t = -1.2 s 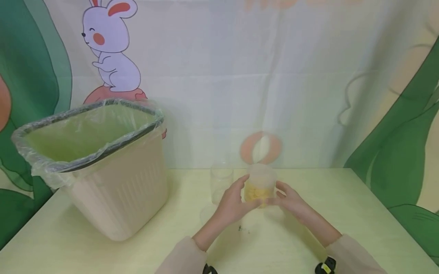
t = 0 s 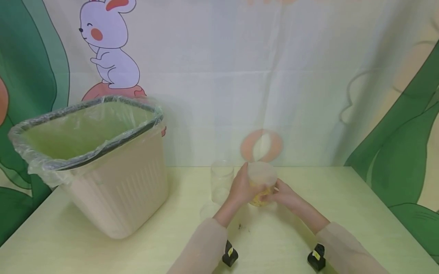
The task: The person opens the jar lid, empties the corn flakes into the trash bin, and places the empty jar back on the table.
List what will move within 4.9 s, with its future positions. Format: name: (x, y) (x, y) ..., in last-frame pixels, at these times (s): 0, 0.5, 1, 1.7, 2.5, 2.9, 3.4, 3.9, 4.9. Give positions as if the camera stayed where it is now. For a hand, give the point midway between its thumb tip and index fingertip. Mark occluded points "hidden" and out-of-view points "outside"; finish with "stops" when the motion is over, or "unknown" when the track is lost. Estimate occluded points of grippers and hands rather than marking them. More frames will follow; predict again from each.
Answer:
clear plastic jar of corn flakes: (260, 187) (260, 187) (261, 188) (264, 191) (268, 193) (270, 195) (272, 197) (273, 199) (276, 204)
wide translucent jar lid: (262, 173) (262, 173) (262, 172) (263, 175) (264, 178) (264, 181) (263, 181) (263, 182) (265, 186)
left hand: (254, 170) (255, 170) (255, 171) (256, 172) (256, 173) (257, 177) stops
right hand: (260, 181) (259, 181) (260, 181) (263, 185) (267, 187) (269, 190) (270, 188) (270, 191) (273, 197)

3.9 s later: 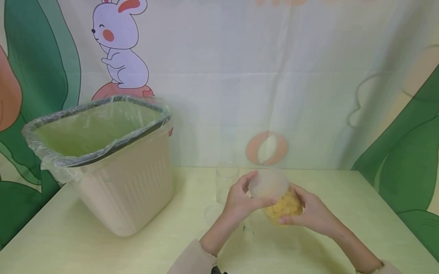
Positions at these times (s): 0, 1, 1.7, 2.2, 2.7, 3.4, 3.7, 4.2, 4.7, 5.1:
clear plastic jar of corn flakes: (279, 202) (281, 207) (283, 206) (283, 208) (284, 212) (283, 211) (283, 211) (283, 211) (281, 215) (282, 217)
wide translucent jar lid: (269, 185) (270, 188) (270, 188) (270, 190) (270, 193) (269, 193) (268, 194) (268, 193) (266, 197) (266, 199)
left hand: (262, 180) (263, 182) (264, 183) (265, 183) (264, 187) (261, 188) (261, 188) (262, 188) (260, 189) (259, 191)
right hand: (275, 194) (278, 200) (279, 199) (280, 200) (282, 202) (279, 203) (278, 202) (279, 202) (278, 206) (278, 208)

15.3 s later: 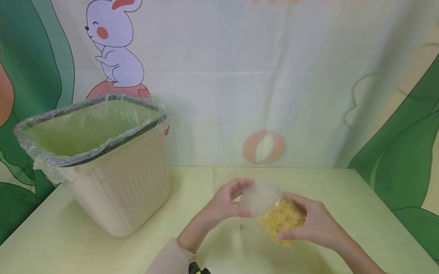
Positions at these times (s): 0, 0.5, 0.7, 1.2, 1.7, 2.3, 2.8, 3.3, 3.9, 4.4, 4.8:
clear plastic jar of corn flakes: (276, 216) (278, 214) (278, 214) (280, 213) (285, 213) (294, 211) (300, 208) (303, 206) (300, 207) (295, 209) (295, 208)
wide translucent jar lid: (260, 197) (261, 194) (261, 194) (262, 193) (260, 192) (256, 192) (253, 195) (253, 202) (254, 211) (254, 215) (255, 219)
left hand: (252, 191) (252, 190) (252, 189) (253, 187) (250, 187) (247, 187) (244, 189) (245, 195) (247, 202) (248, 206) (250, 211)
right hand: (274, 207) (275, 205) (275, 206) (277, 205) (282, 205) (292, 203) (298, 200) (301, 200) (298, 200) (294, 201) (294, 201)

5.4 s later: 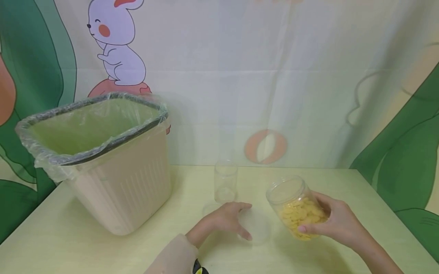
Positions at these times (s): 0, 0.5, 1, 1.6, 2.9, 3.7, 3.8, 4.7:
clear plastic jar of corn flakes: (297, 209) (297, 208) (296, 208) (297, 209) (296, 207) (293, 205) (292, 205) (283, 197)
left hand: (249, 214) (249, 216) (249, 217) (250, 219) (248, 208) (237, 202) (235, 202) (220, 193)
right hand: (296, 202) (295, 201) (295, 202) (296, 202) (296, 200) (293, 199) (292, 198) (283, 193)

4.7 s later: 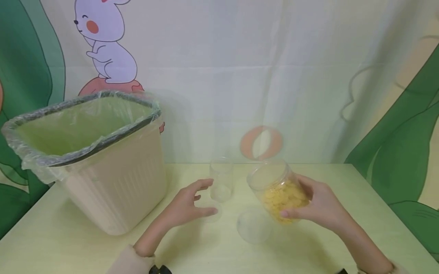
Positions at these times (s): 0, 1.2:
clear plastic jar of corn flakes: (278, 192) (258, 183)
left hand: (216, 190) (184, 184)
right hand: (278, 188) (259, 179)

